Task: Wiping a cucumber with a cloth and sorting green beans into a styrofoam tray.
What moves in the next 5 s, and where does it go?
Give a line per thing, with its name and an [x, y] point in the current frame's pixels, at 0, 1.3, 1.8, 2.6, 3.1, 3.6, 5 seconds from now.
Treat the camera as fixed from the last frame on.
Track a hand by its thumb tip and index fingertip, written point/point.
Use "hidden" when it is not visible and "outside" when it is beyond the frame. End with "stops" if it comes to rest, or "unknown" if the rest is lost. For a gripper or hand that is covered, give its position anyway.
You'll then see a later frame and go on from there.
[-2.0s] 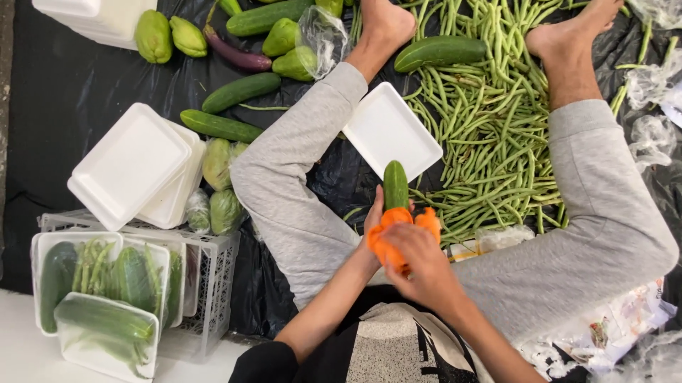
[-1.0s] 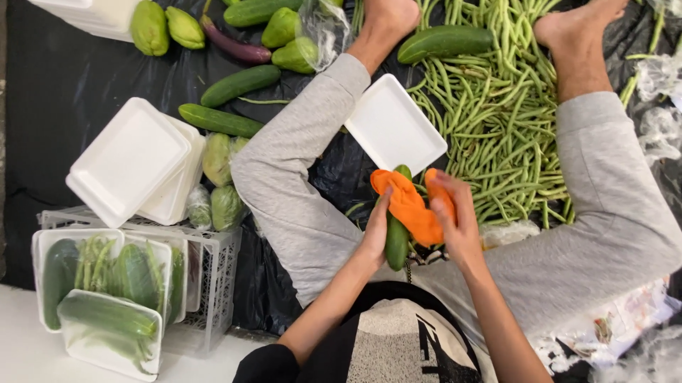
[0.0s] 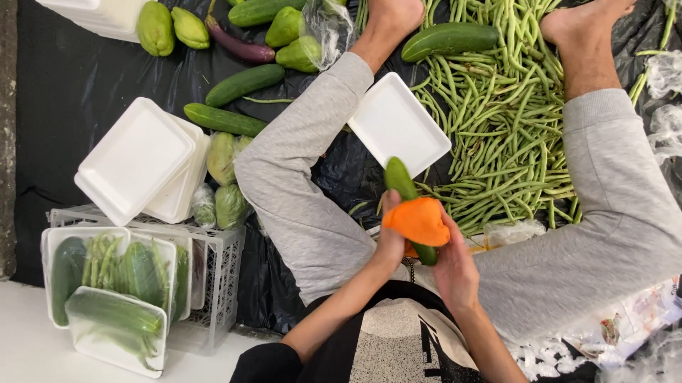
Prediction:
green cucumber: [411, 212] [406, 216] [413, 215] [429, 243] [456, 215] [431, 213] [435, 215]
orange cloth: [417, 221] [406, 225] [402, 223] [385, 217] [405, 238] [401, 260] [406, 244]
left hand: [386, 191]/[389, 182] [412, 206]/[405, 205] [397, 210]/[408, 205] [379, 187]/[379, 198] [414, 207]/[424, 224] [402, 222]/[409, 230] [394, 183]/[404, 189]
right hand: [456, 232]/[439, 208] [420, 221]/[422, 193] [402, 243]/[410, 223] [426, 253]/[437, 237] [451, 197]/[457, 191] [401, 235]/[419, 206] [430, 202]/[442, 182]

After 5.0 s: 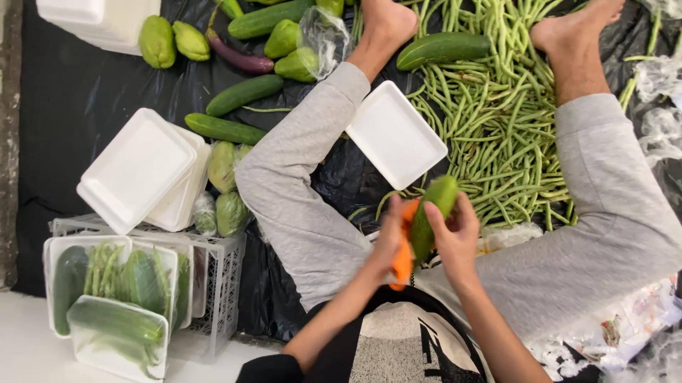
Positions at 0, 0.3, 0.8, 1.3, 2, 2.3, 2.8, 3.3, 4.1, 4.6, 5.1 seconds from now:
green cucumber: [430, 218] [396, 205] [402, 228] [453, 221] [411, 225] [436, 242] [441, 219] [404, 210] [438, 221] [433, 213] [415, 244]
orange cloth: [403, 247] [411, 204] [383, 186] [412, 274] [386, 176] [404, 219] [401, 256] [381, 194] [400, 248] [383, 199] [417, 184]
left hand: [390, 187]/[400, 194] [367, 184]/[403, 188] [339, 178]/[376, 173] [398, 225]/[408, 221] [370, 178]/[379, 165] [384, 197]/[388, 222] [384, 212]/[392, 245] [372, 192]/[387, 188] [386, 205]/[401, 223] [356, 186]/[389, 182] [390, 197]/[406, 172]
right hand: [425, 205]/[437, 185] [391, 227]/[409, 185] [413, 262]/[420, 226] [414, 225]/[422, 213] [401, 259]/[411, 202] [437, 257]/[431, 224] [425, 209]/[426, 193] [398, 239]/[416, 184] [403, 230]/[419, 204] [414, 220]/[427, 191] [413, 239]/[406, 213]

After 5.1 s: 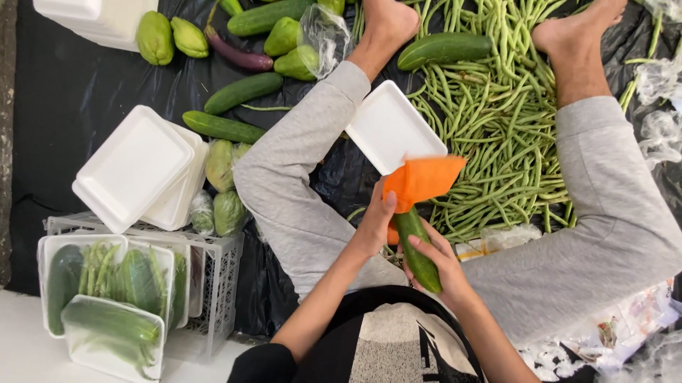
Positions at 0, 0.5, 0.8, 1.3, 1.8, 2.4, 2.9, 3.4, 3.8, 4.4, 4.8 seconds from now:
green cucumber: [417, 245] [414, 230] [458, 185] [379, 189] [366, 173] [387, 175] [439, 201] [399, 191] [400, 188] [401, 217] [416, 225]
orange cloth: [418, 184] [436, 209] [432, 288] [411, 229] [414, 235] [387, 192] [424, 201] [393, 190] [392, 186] [388, 182] [377, 178]
left hand: [391, 197]/[407, 172] [392, 228]/[417, 214] [413, 227]/[423, 204] [390, 180]/[382, 184] [351, 161]/[378, 165] [369, 173]/[396, 175] [372, 180]/[401, 182] [412, 202]/[401, 181] [414, 180]/[396, 172] [404, 168]/[384, 161] [381, 167]/[377, 157]
right hand: [414, 239]/[407, 213] [426, 219]/[404, 215] [478, 179]/[438, 184] [388, 234]/[400, 191] [439, 217]/[434, 211] [391, 210]/[414, 172] [426, 212]/[433, 194] [396, 228]/[417, 184] [400, 231]/[400, 220] [411, 238]/[400, 258] [441, 238]/[427, 251]

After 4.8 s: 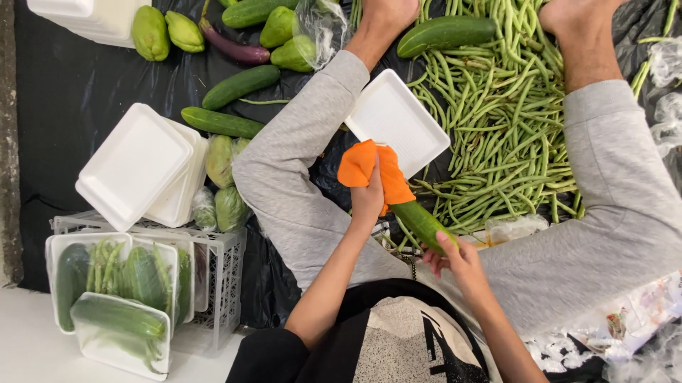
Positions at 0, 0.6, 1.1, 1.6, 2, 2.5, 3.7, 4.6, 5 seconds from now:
green cucumber: [418, 219] [440, 203] [473, 183] [398, 176] [419, 188] [409, 195] [442, 172] [399, 178] [389, 184]
orange cloth: [375, 172] [389, 221] [368, 193] [359, 138] [366, 139] [367, 140] [408, 197] [381, 189] [387, 180]
left hand: [380, 160]/[375, 150] [397, 201]/[392, 197] [374, 178]/[363, 173] [422, 187]/[432, 171] [371, 159]/[340, 131] [382, 151]/[371, 157] [410, 202]/[407, 224] [385, 179]/[401, 166] [397, 177]/[391, 174]
right hand: [443, 232]/[430, 245] [443, 187]/[451, 181] [452, 181]/[452, 175] [402, 216]/[410, 189] [406, 208]/[415, 190] [395, 211]/[404, 201] [449, 164]/[437, 157] [407, 220]/[400, 218] [390, 229]/[390, 220]

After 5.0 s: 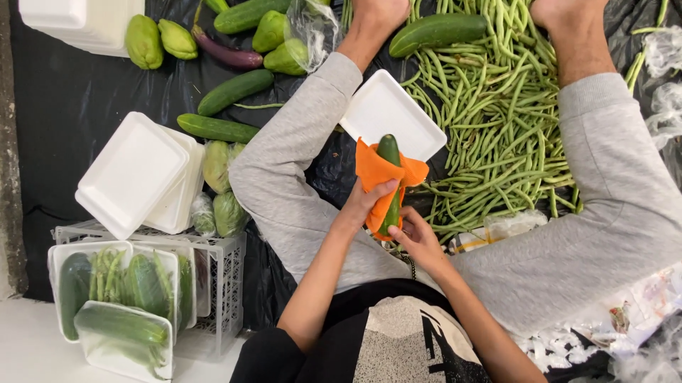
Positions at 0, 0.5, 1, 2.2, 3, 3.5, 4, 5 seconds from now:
green cucumber: [389, 185] [391, 205] [416, 227] [415, 216] [384, 128] [370, 124] [372, 136] [409, 129]
orange cloth: [386, 181] [368, 186] [361, 178] [381, 198] [371, 166] [370, 164] [360, 189] [399, 205]
white styrofoam tray: [392, 122] [392, 122] [392, 122] [392, 122] [392, 122] [392, 122] [392, 122] [408, 132]
left hand: [395, 178]/[390, 176] [368, 162]/[365, 166] [354, 165]/[365, 161] [401, 187]/[406, 196] [376, 161]/[375, 160] [362, 146]/[355, 140] [365, 161]/[363, 167] [360, 135]/[352, 111]
right hand: [391, 230]/[391, 221] [386, 232]/[395, 213] [403, 235]/[404, 226] [408, 204]/[420, 181] [422, 176]/[433, 160] [396, 150]/[382, 110] [390, 150]/[393, 124] [415, 149]/[426, 126]

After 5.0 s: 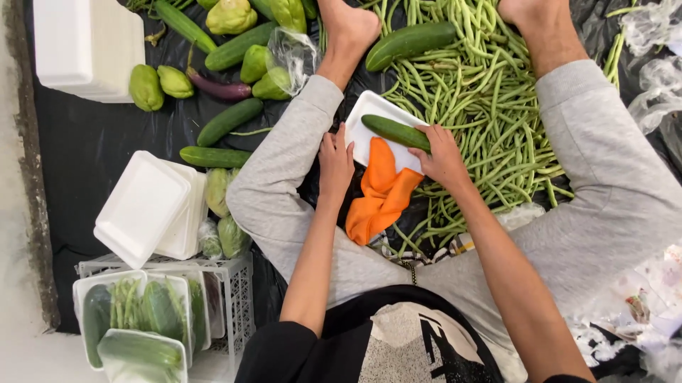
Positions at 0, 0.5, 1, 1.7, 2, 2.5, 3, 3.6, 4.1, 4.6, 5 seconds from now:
green cucumber: [399, 132] [381, 150] [379, 148] [384, 147] [384, 145] [385, 144] [385, 144] [385, 144] [373, 147] stops
white styrofoam tray: [391, 135] [390, 169] [388, 171] [386, 165] stops
left hand: [352, 142]/[341, 121] [353, 186]/[339, 150] [367, 166]/[357, 138] [374, 159]/[370, 138] [375, 157]/[370, 137] [373, 156]/[369, 136] [374, 155]/[370, 137] [372, 162]/[373, 146] [327, 191]/[327, 183] [380, 178]/[384, 173] [438, 203]/[449, 178]
right hand: [407, 150]/[415, 127] [394, 160]/[392, 136] [390, 156]/[390, 134] [419, 139]/[427, 105] [458, 133]/[489, 100] [453, 135]/[488, 93] [451, 136]/[477, 103] [418, 150]/[419, 128] [337, 217]/[326, 200] [389, 184]/[387, 170] [465, 153]/[451, 124]

